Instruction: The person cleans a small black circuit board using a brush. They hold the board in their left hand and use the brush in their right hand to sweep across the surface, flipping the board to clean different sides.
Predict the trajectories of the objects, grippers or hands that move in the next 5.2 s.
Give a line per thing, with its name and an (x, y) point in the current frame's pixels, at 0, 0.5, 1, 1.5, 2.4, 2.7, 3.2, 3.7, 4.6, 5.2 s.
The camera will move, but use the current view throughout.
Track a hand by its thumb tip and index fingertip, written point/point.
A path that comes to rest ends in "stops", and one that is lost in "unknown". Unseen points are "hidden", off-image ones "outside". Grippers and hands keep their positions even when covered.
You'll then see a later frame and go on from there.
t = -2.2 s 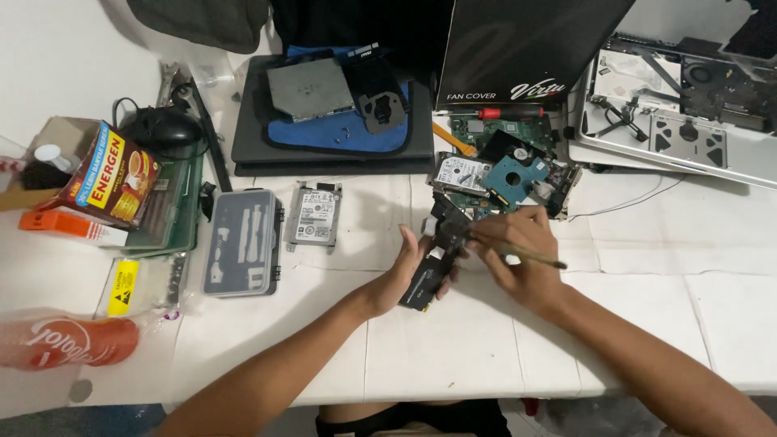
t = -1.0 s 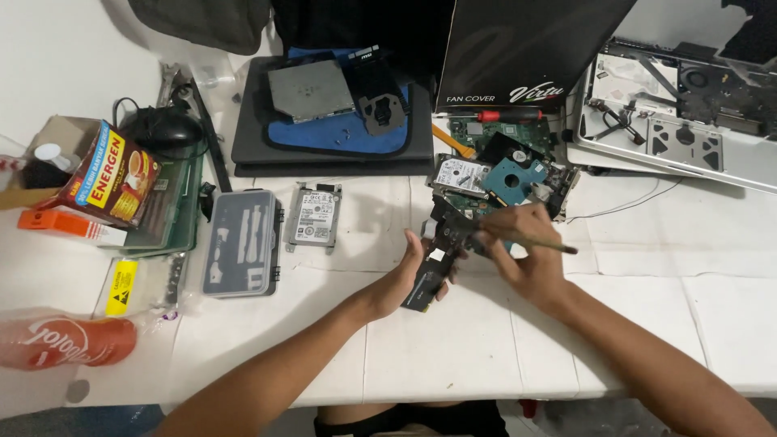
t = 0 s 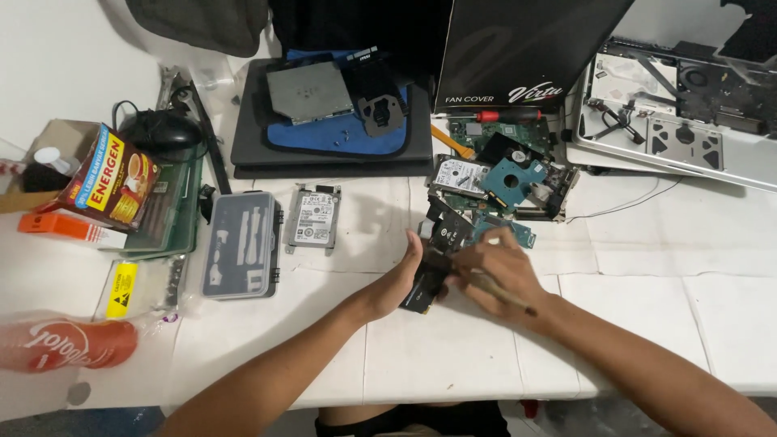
small black circuit board: (436, 257) (436, 256) (437, 256) (437, 259) (438, 259) (440, 260) (437, 257) (436, 257) (427, 241) (428, 241)
wooden-handled brush: (482, 283) (482, 279) (510, 247) (517, 246) (487, 293) (508, 260) (482, 293) (502, 260) (498, 261) (486, 276)
left hand: (412, 234)/(452, 263) (410, 232)/(435, 245) (409, 231)/(459, 258) (409, 235)/(458, 270) (416, 239)/(459, 264) (413, 240)/(458, 265) (424, 233)/(436, 234) (427, 240)/(443, 244) (429, 213)/(446, 208) (417, 210)/(450, 214)
right hand: (456, 270)/(457, 263) (449, 276)/(450, 266) (468, 254)/(474, 237) (467, 249)/(484, 229) (457, 272)/(465, 247) (469, 260)/(479, 238) (446, 286)/(450, 265) (465, 260)/(469, 247) (465, 262)/(469, 253) (454, 274)/(458, 267)

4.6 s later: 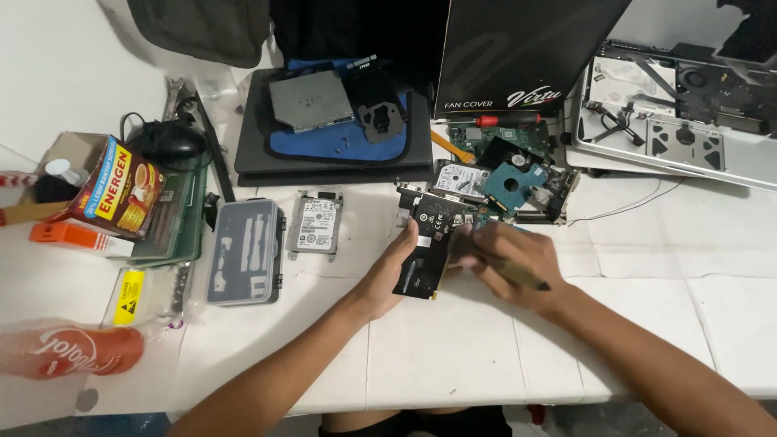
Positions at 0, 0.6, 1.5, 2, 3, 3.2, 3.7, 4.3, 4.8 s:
small black circuit board: (427, 245) (429, 245) (438, 257) stops
wooden-handled brush: (499, 265) (487, 279) (499, 267) (479, 312) (506, 266) (487, 302) (500, 267) (506, 261) (519, 247)
left hand: (429, 218)/(446, 212) (417, 215)/(451, 218) (401, 226)/(460, 242) (396, 237)/(462, 244) (393, 236)/(458, 242) (395, 244)/(457, 249) (395, 237)/(463, 248) (414, 241)/(468, 270) (414, 238)/(466, 260)
right hand: (466, 266)/(470, 257) (455, 278)/(459, 270) (459, 274)/(466, 261) (446, 305)/(452, 282) (454, 276)/(465, 249) (448, 294)/(457, 266) (459, 269)/(466, 244) (470, 256)/(476, 235) (473, 247)/(481, 232)

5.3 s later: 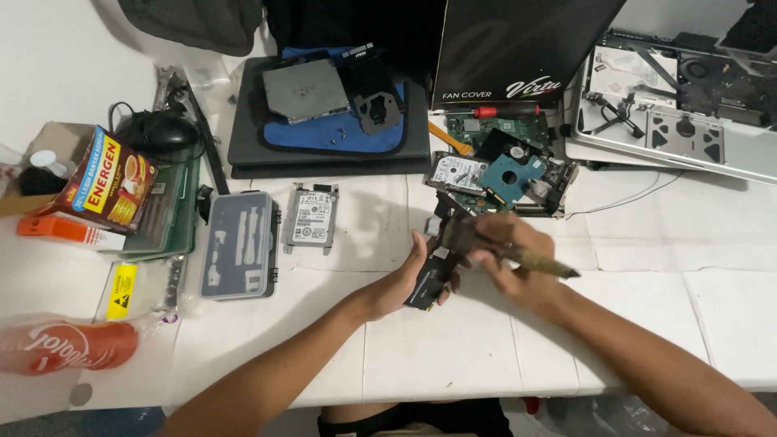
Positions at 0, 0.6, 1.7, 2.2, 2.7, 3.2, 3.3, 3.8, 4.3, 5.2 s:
wooden-handled brush: (511, 254) (517, 241) (484, 261) (512, 229) (502, 246) (492, 251) (515, 231) (501, 252) (488, 263) (512, 235)
left hand: (414, 236)/(452, 240) (407, 226)/(464, 255) (415, 218)/(466, 240) (413, 224)/(466, 261) (423, 229)/(460, 277) (421, 227)/(461, 274) (422, 226)/(462, 275) (423, 229)/(463, 272) (419, 227)/(465, 268) (414, 226)/(464, 262)
right hand: (470, 249)/(476, 227) (471, 242)/(475, 227) (454, 255)/(451, 242) (475, 231)/(479, 227) (468, 239)/(474, 238) (458, 252)/(463, 251) (476, 231)/(479, 232) (465, 244)/(470, 242) (459, 258)/(460, 256) (478, 233)/(479, 232)

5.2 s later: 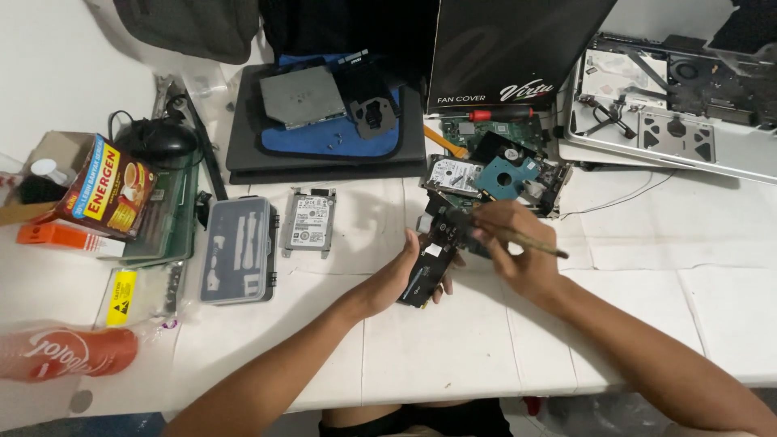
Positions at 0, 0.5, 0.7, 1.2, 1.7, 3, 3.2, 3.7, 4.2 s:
wooden-handled brush: (507, 234) (475, 270) (511, 230) (480, 266) (476, 267) (511, 230) (493, 250) (517, 229) (489, 258)
left hand: (410, 227)/(461, 262) (407, 228)/(457, 263) (405, 227)/(459, 264) (412, 228)/(449, 251) (412, 228)/(436, 238) (406, 215)/(453, 267) (410, 220)/(455, 264) (416, 226)/(457, 268) (415, 228)/(447, 251)
right hand: (473, 233)/(475, 232) (450, 263)/(450, 258) (475, 233)/(477, 231) (457, 260)/(457, 256) (452, 265)/(455, 263) (477, 228)/(478, 232) (466, 244)/(465, 244) (479, 228)/(481, 229) (461, 252)/(462, 253)

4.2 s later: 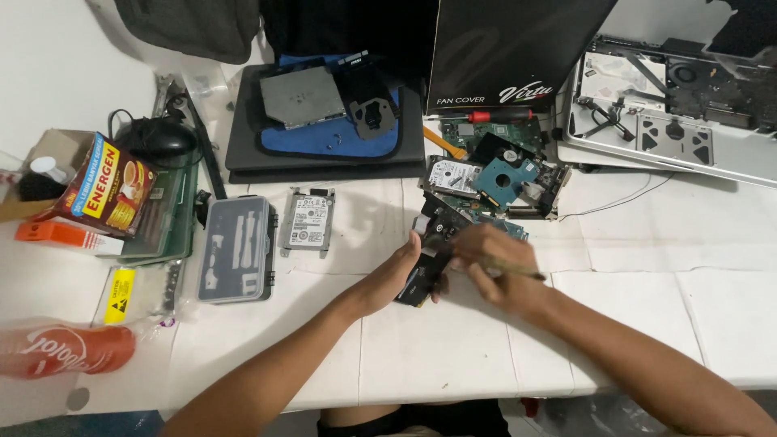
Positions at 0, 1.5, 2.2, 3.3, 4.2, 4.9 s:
wooden-handled brush: (488, 260) (480, 255) (478, 251) (481, 270) (515, 224) (488, 253)
left hand: (415, 229)/(446, 252) (395, 220)/(442, 216) (390, 212)/(439, 211) (398, 236)/(432, 234) (406, 238)/(454, 262) (408, 238)/(456, 274)
right hand: (460, 253)/(461, 255) (455, 256)/(452, 252) (452, 258)/(455, 255) (450, 268)/(450, 263) (478, 229)/(477, 229) (457, 255)/(459, 252)

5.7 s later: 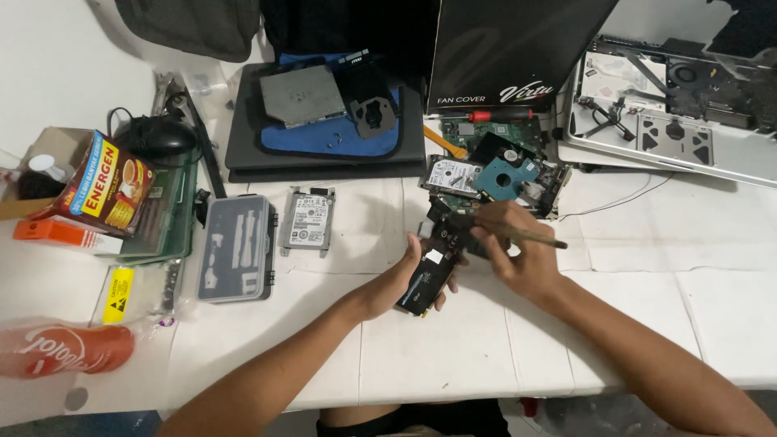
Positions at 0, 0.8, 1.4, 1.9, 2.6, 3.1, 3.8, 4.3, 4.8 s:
small black circuit board: (433, 259) (434, 259) (432, 258) (432, 259) (434, 258) (431, 256) (425, 242) (425, 243) (432, 252)
wooden-handled brush: (506, 231) (507, 227) (471, 274) (491, 245) (472, 273) (499, 241) (471, 269) (497, 240) (499, 244)
left hand: (409, 227)/(463, 270) (405, 231)/(458, 259) (407, 232)/(460, 251) (405, 231)/(465, 265) (409, 235)/(434, 239) (403, 232)/(461, 261) (400, 221)/(425, 216) (401, 216)/(450, 218) (407, 236)/(463, 249)
right hand: (474, 236)/(474, 235) (475, 231)/(475, 229) (449, 269)/(446, 266) (463, 249)/(463, 248) (443, 271)/(446, 268) (469, 244)/(469, 244) (451, 265)/(451, 261) (465, 242)/(464, 239) (463, 250)/(464, 239)

